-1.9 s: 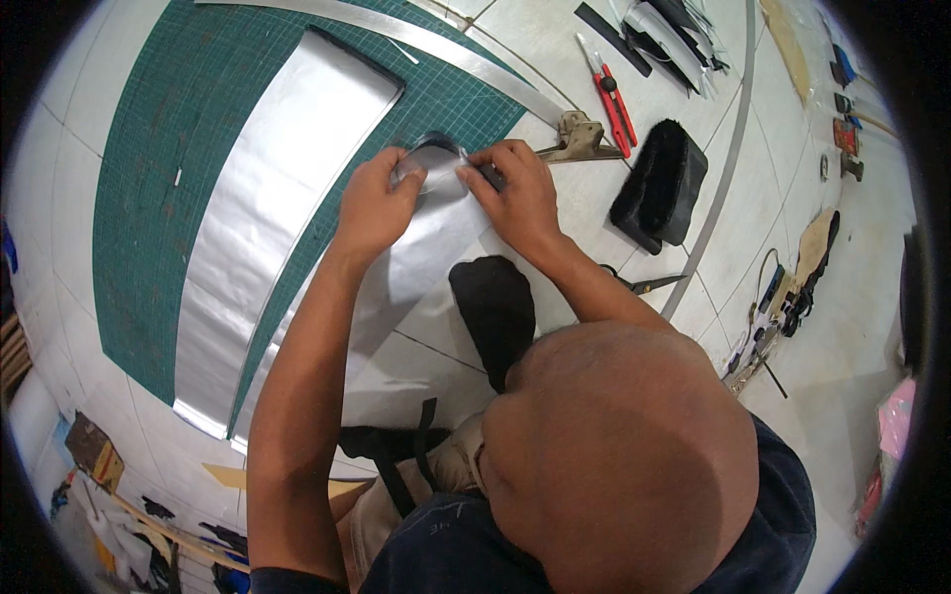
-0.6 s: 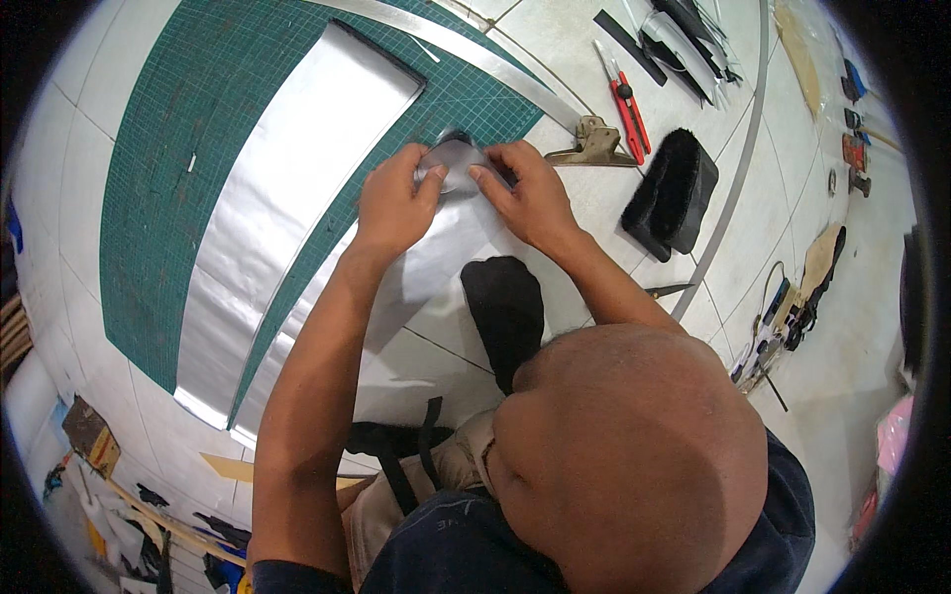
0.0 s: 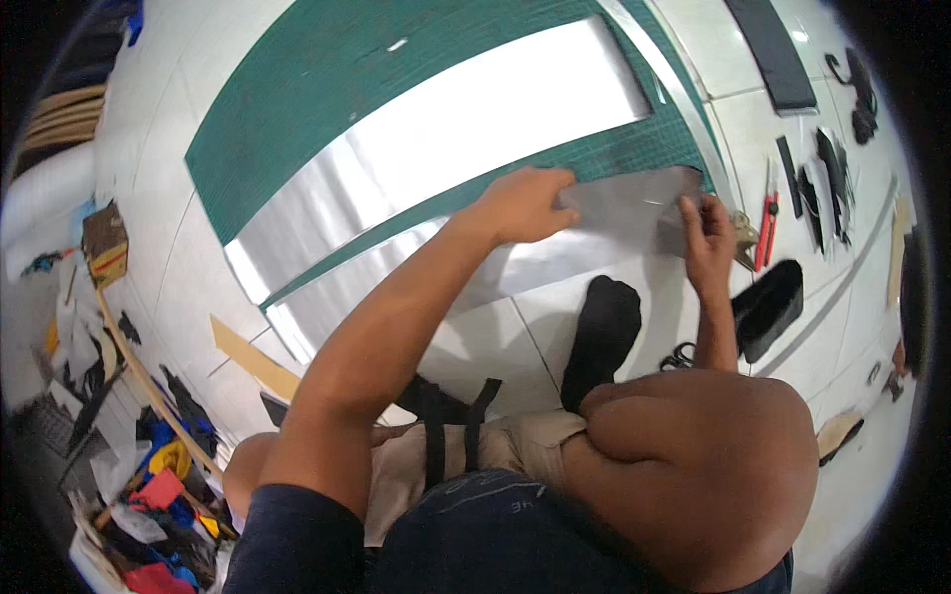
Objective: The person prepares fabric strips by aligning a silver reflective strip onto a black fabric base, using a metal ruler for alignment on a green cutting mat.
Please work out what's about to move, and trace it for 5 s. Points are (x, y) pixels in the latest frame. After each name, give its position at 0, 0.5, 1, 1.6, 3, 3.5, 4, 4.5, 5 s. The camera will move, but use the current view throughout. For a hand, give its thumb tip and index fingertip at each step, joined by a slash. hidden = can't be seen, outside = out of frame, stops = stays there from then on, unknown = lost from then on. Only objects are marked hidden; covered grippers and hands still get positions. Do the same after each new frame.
silver and black fabric strip: (498, 264) (479, 264) (471, 252) (470, 248) (479, 249) (454, 254) (389, 154) (419, 157) (424, 154)
left hand: (567, 211)/(558, 190) (365, 310)/(360, 296) (330, 317)/(325, 312) (311, 338)/(304, 323) (312, 330)/(310, 323) (272, 344)/(272, 339) (220, 277)/(225, 272) (250, 264)/(252, 261) (250, 265)/(257, 259)
right hand: (682, 203)/(683, 204) (702, 173)/(705, 178) (686, 153)/(691, 165) (693, 147)/(697, 154) (689, 155)/(695, 164) (693, 166)/(703, 180) (605, 45)/(622, 48) (609, 60)/(630, 68) (613, 70)/(646, 58)

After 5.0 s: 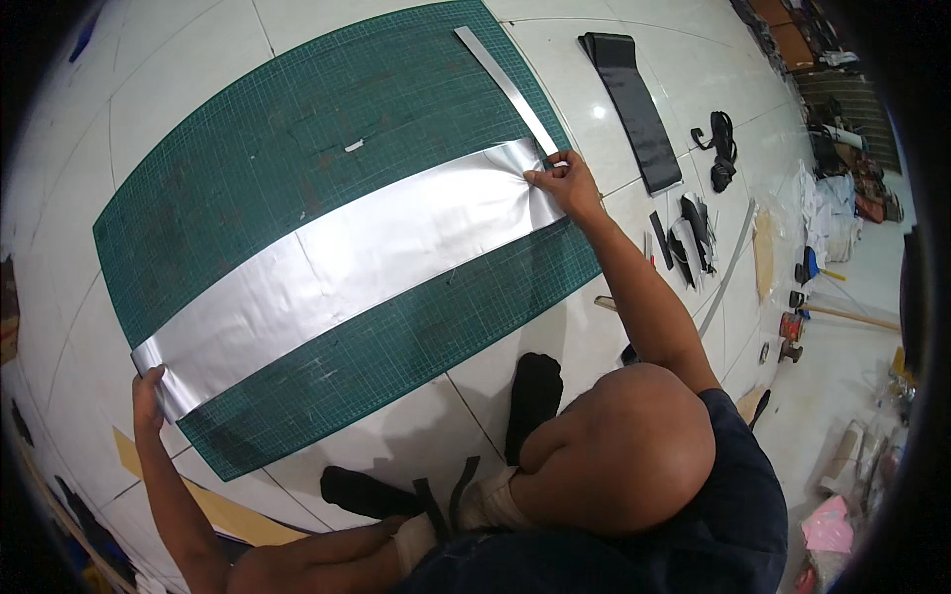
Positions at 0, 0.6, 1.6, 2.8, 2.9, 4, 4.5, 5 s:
silver and black fabric strip: (349, 257) (329, 268) (310, 272) (342, 245) stops
silver and black fabric strip: (635, 110) (635, 110) (635, 110) (648, 120) (638, 113) (630, 124) (624, 131) (561, 204)
left hand: (159, 369)/(161, 362) (165, 365)/(165, 363) (159, 360)/(137, 359) (216, 354)/(201, 324) (237, 360)/(221, 329) (458, 115)/(426, 122) (565, 113)/(547, 118) (581, 206)/(541, 182)
right hand: (527, 180)/(551, 167) (540, 169)/(556, 164) (540, 165)/(557, 155) (609, 101)/(620, 98) (593, 85)/(603, 77) (569, 108)/(568, 104) (567, 173)/(581, 150) (621, 186)/(600, 180)

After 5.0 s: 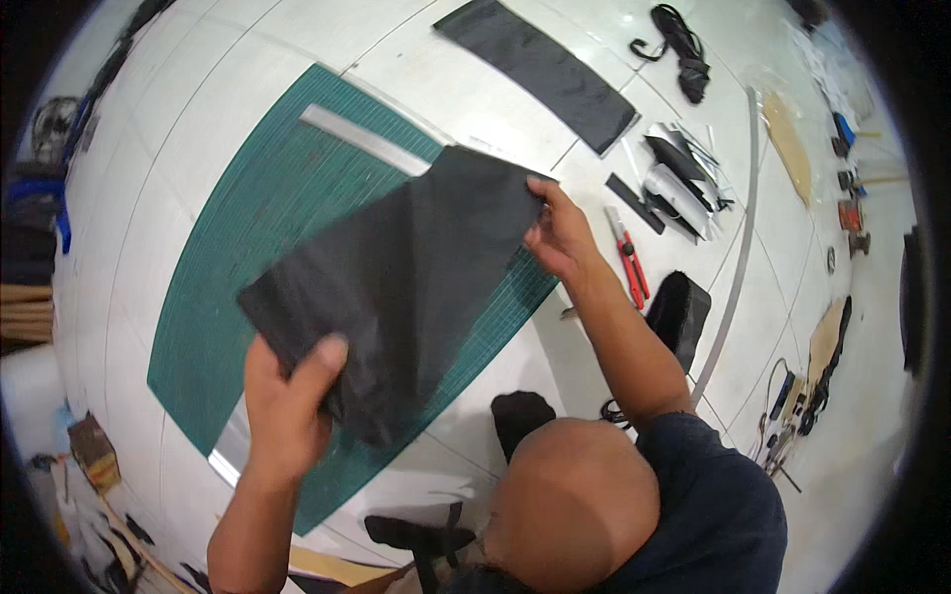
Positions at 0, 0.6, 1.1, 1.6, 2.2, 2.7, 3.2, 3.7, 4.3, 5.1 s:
silver and black fabric strip: (409, 282) (401, 446) (397, 450) (374, 473) (371, 471) (370, 469) (367, 470) (370, 485) (403, 437) (403, 435)
left hand: (339, 339)/(334, 305) (347, 503)/(342, 493) (348, 503)/(336, 494) (445, 442)/(423, 422) (443, 439)/(431, 418) (441, 436)/(439, 419) (427, 447)/(425, 434) (289, 562)/(282, 544) (301, 550)/(285, 540) (515, 365)/(491, 357)
right hand: (538, 180)/(518, 182) (469, 421)/(475, 403) (464, 402)/(472, 392) (451, 420)/(446, 418) (442, 423)/(442, 422) (443, 417)/(445, 415) (438, 423)/(451, 391) (450, 406)/(460, 382) (514, 320)/(525, 302) (519, 345)/(506, 331)

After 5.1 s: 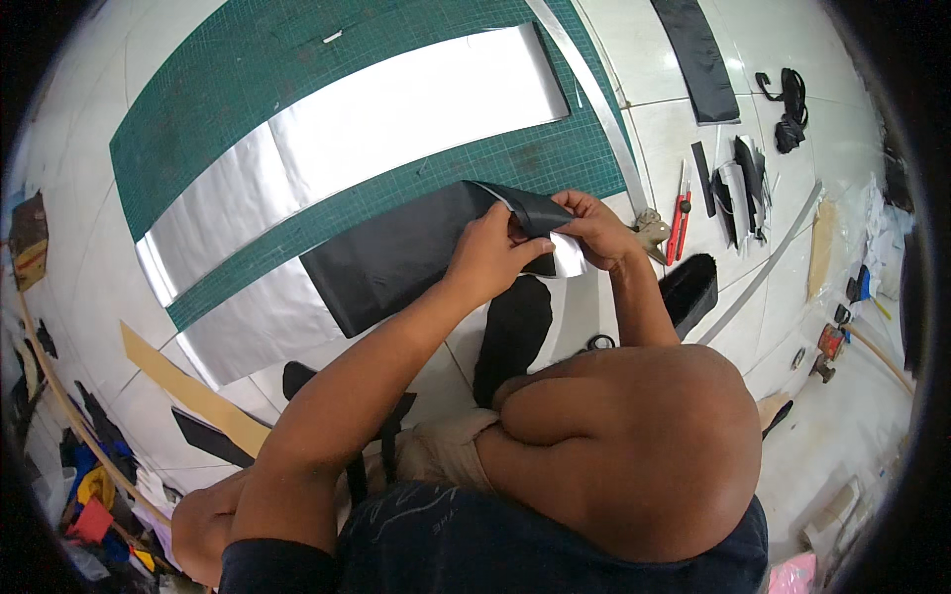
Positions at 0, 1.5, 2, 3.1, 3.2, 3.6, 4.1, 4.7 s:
silver and black fabric strip: (389, 267) (345, 286) (348, 284) (356, 271) (352, 275) stops
left hand: (547, 245)/(520, 227) (221, 367)/(217, 365) (217, 352)/(206, 353) (207, 368)/(204, 362) (213, 364)/(210, 358) (216, 356)/(215, 352) stops
right hand: (554, 229)/(547, 209) (571, 201)/(584, 187) (572, 194)/(592, 169) (576, 184)/(581, 165) (578, 182)/(584, 165) (594, 180)/(600, 163) (593, 175)/(601, 159) (593, 173)/(602, 167)

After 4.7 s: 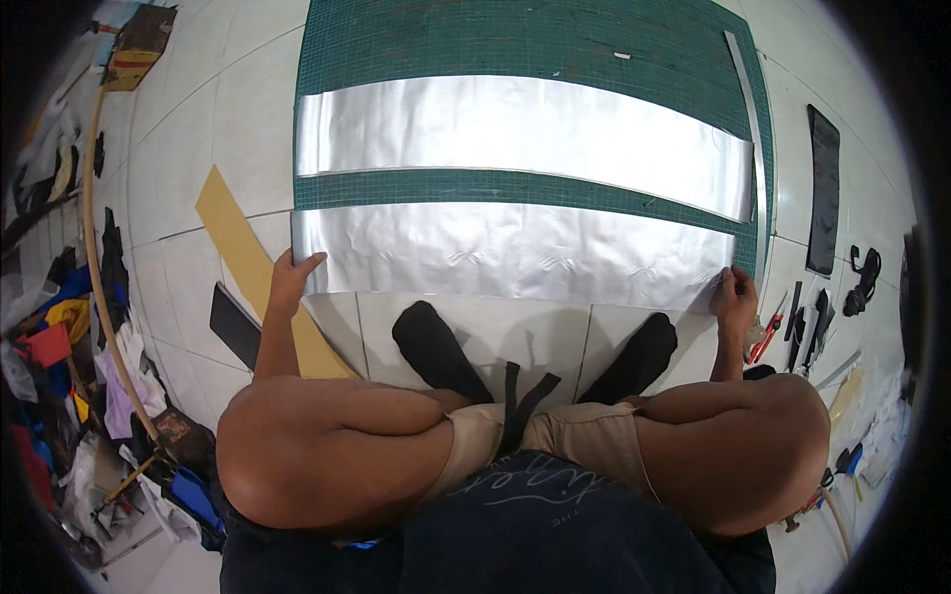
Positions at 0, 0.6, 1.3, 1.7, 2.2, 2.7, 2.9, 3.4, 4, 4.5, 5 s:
silver and black fabric strip: (517, 252) (512, 252) (509, 252) (513, 253) (513, 252) (514, 253) (509, 260) (528, 131) (533, 156) (531, 155) (538, 151)
left hand: (319, 256)/(314, 252) (310, 255)/(305, 250) (308, 252)/(305, 247) (308, 250)/(304, 247) (316, 250)/(312, 249) (309, 253)/(305, 251) (282, 260)/(277, 255) (267, 139)/(264, 142) (309, 141)/(305, 144) (318, 137)/(315, 142) (320, 140)/(310, 146)
right hand: (727, 270)/(731, 268) (721, 267)/(724, 267) (721, 275)/(728, 264) (723, 276)/(726, 268) (720, 276)/(729, 270) (719, 278)/(724, 276) (729, 283)/(734, 279) (747, 173)/(761, 178) (733, 185)/(745, 190) (743, 190)/(751, 193) (744, 186)/(752, 189)

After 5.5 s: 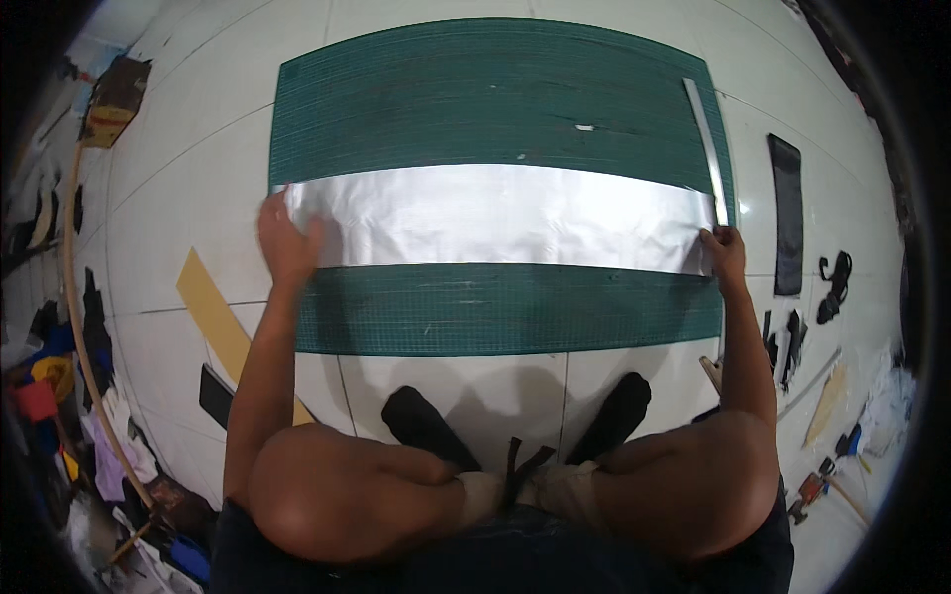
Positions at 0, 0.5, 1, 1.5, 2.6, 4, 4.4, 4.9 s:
silver and black fabric strip: (788, 215) (788, 215) (776, 242) (769, 226) (818, 262) (615, 338) (607, 345) (616, 344)
left hand: (329, 218)/(305, 190) (426, 261)/(431, 214) (417, 257)/(417, 210) (396, 251)/(390, 208) (516, 273)/(527, 230) (517, 304)/(521, 292) (514, 305)/(522, 298) (521, 307)/(528, 293)
right hand: (704, 232)/(714, 230) (694, 230)/(704, 232) (784, 281)/(779, 299) (779, 274)/(775, 285) unknown

